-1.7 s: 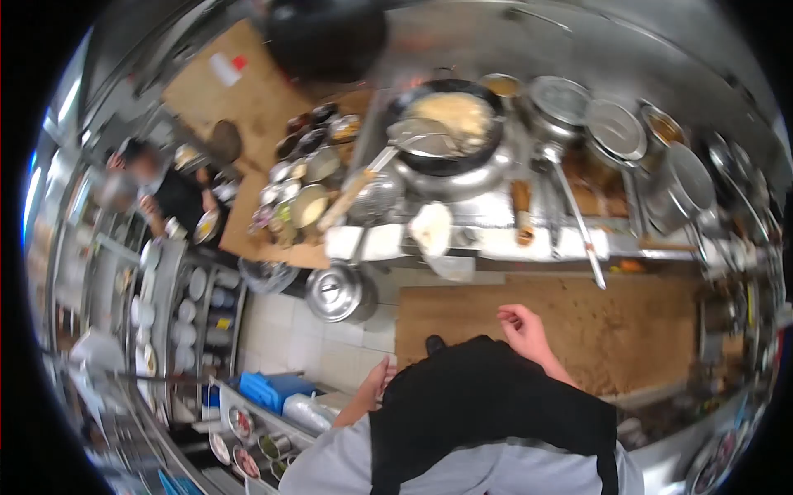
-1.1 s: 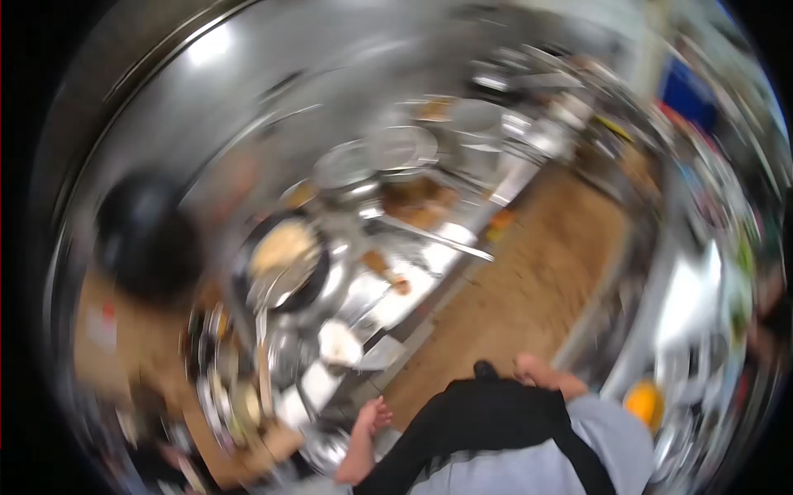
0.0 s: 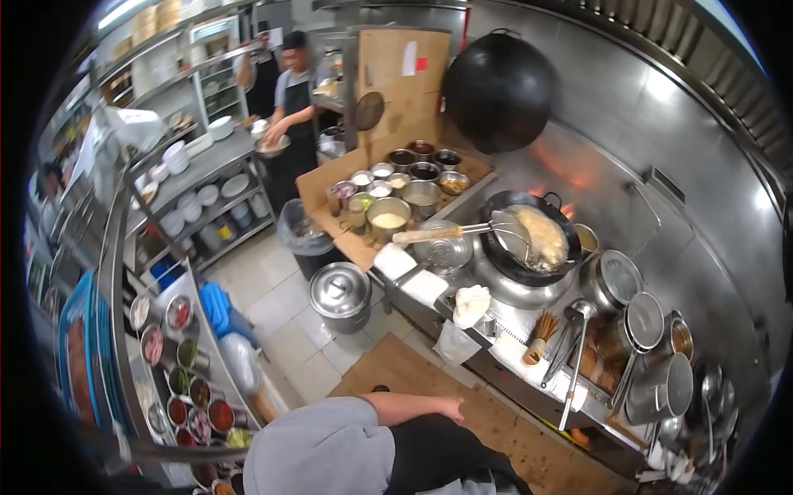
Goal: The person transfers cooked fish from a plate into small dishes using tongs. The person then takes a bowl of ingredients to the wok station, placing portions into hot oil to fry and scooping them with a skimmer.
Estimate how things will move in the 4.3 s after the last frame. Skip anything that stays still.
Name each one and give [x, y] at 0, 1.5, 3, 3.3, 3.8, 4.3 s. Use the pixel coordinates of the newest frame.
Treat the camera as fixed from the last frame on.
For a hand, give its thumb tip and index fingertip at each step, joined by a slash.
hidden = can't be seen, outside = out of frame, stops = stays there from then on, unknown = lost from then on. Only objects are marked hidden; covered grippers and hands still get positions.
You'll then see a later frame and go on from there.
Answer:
wooden-handled mesh skimmer: [486, 229] [486, 229] [485, 229] [491, 228] [501, 209] [514, 219]
metal-handled mesh strainer: [639, 338] [639, 338] [595, 264] [560, 265] [562, 262] [628, 241]
left hand: [463, 419]/[464, 399] [410, 353]/[419, 360] [425, 245]/[431, 223] [414, 238]/[430, 221] [439, 202]/[454, 189] [458, 216]/[471, 204]
right hand: [482, 434]/[483, 440] [454, 348]/[452, 349] [582, 314]/[585, 311] [526, 294]/[536, 293] [540, 276]/[542, 278] [599, 268]/[607, 264]

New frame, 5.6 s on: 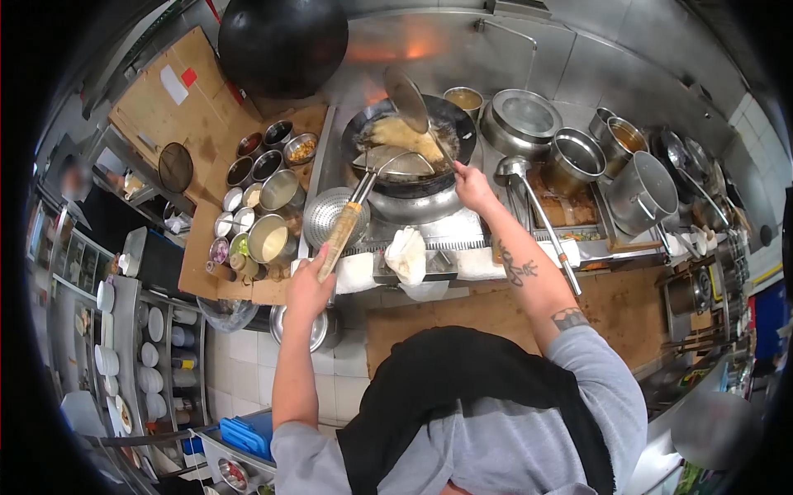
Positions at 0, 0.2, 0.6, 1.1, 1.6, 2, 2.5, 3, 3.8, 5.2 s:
wooden-handled mesh skimmer: [372, 176] [375, 165] [377, 161] [378, 168] [384, 163] [376, 141] [386, 154] [403, 163] [391, 169] [393, 166]
metal-handled mesh strainer: [420, 118] [418, 126] [445, 111] [452, 145] [446, 161] [442, 167] [444, 138] [459, 114] [424, 151] [446, 144]
left hand: [330, 278]/[325, 246] [319, 252]/[320, 219] [323, 248]/[326, 214] [329, 268]/[324, 236] [386, 248]/[372, 234] [386, 220]/[370, 203] [384, 206]/[389, 206] [392, 187]/[408, 190] [351, 188]/[372, 190] [354, 192]/[376, 197]
right hand: [457, 175]/[455, 165] [457, 170]/[456, 158] [485, 180]/[483, 167] [502, 199]/[497, 187] [480, 202]/[473, 195] [493, 196]/[491, 198] [476, 192]/[470, 184] [491, 195]/[490, 182] [467, 198]/[465, 187] [477, 196]/[477, 187]

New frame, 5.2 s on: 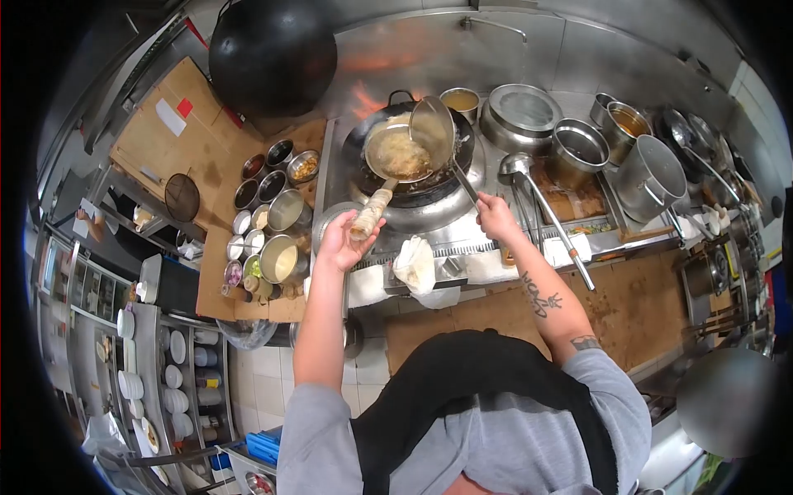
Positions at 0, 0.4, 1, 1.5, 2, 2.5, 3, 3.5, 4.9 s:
wooden-handled mesh skimmer: [392, 179] [391, 180] [393, 181] [393, 181] [383, 179] [331, 140] [341, 143] [365, 133] [407, 158]
metal-handled mesh strainer: [442, 151] [437, 140] [447, 125] [439, 130] [467, 123] [429, 128] [405, 146] [435, 137] [493, 104]
left hand: [353, 210]/[376, 213] [343, 216]/[372, 221] [387, 344]/[397, 354] [322, 232]/[348, 236] [363, 216]/[377, 217] [312, 173]/[328, 174] [319, 175]/[338, 172] [352, 160]/[370, 161] [398, 189]/[411, 186]
right hand: [478, 201]/[478, 192] [476, 201]/[475, 191] [485, 184]/[482, 176] [488, 191]/[485, 199] [497, 198]/[496, 191] [443, 171]/[443, 169] [440, 173]/[437, 168] [471, 174]/[467, 169] [513, 176]/[513, 165]

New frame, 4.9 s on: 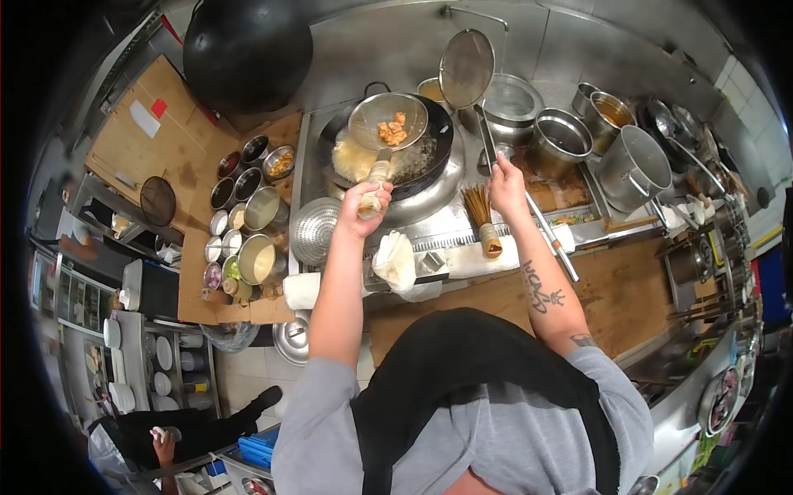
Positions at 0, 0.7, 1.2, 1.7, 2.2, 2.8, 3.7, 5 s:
metal-handled mesh strainer: [473, 94] [422, 105] [418, 141] stops
long steel ladle: [534, 209] [534, 209] [534, 209] [534, 209] [534, 209] [534, 209] [532, 159] [521, 161]
left hand: [375, 185]/[387, 181] [388, 190]/[400, 199] [396, 249]/[417, 263] [418, 312]/[412, 325] [479, 327]/[474, 336] [528, 298]/[531, 295] [515, 239]/[517, 243] [578, 225]/[586, 228]
right hand: [494, 169]/[494, 157] [465, 175]/[463, 164] [460, 195]/[473, 172] [479, 310]/[475, 305] [522, 341]/[523, 336] [545, 289]/[528, 292] [551, 210]/[553, 197] [548, 222]/[549, 205]

